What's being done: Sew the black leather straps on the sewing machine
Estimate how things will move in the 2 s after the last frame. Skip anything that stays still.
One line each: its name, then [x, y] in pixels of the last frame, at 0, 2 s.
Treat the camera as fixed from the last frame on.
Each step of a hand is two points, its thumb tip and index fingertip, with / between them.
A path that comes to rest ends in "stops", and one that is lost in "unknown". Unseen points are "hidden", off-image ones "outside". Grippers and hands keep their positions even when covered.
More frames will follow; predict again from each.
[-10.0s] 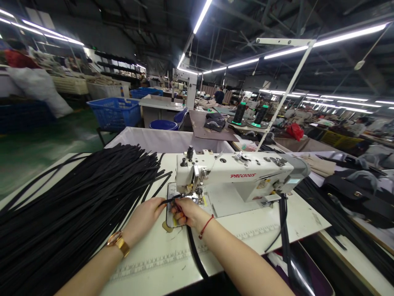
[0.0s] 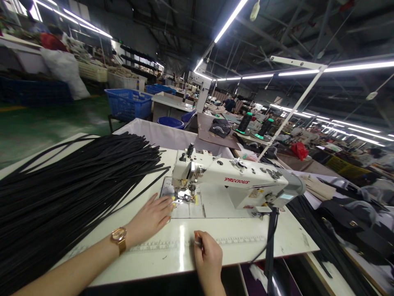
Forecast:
left hand: [170, 216]/[177, 207] [173, 194]/[170, 195]

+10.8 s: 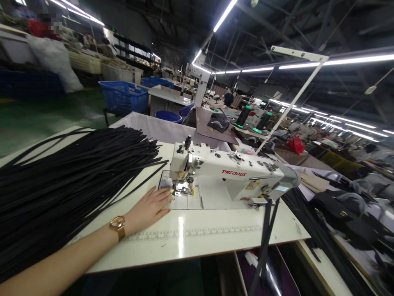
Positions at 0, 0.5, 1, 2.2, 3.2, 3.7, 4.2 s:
black leather strap: hidden hidden [169, 243] [172, 232] [173, 235] [172, 222] [173, 222]
small thread snips: hidden hidden hidden [179, 209] [180, 211] [181, 218] [181, 213]
left hand: [169, 210]/[175, 197] [170, 207]/[176, 196] [169, 207]/[175, 196] [167, 205]/[174, 197] [168, 206]/[174, 196] [166, 177]/[175, 174] [161, 178]/[158, 181]

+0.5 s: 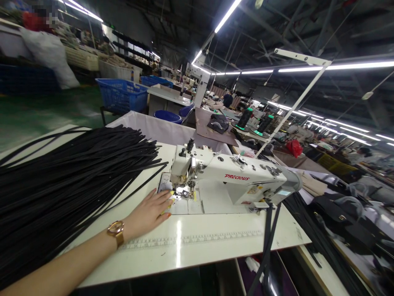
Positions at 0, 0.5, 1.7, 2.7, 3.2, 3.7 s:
black leather strap: hidden [169, 252] [173, 240] [174, 243] [173, 229] [173, 229]
small thread snips: hidden hidden [180, 215] [181, 217] [182, 225] [183, 219]
left hand: [170, 213]/[176, 200] [169, 212]/[175, 201] [167, 211]/[174, 202] [168, 211]/[174, 200] [165, 180]/[175, 178] [161, 181]/[157, 185]

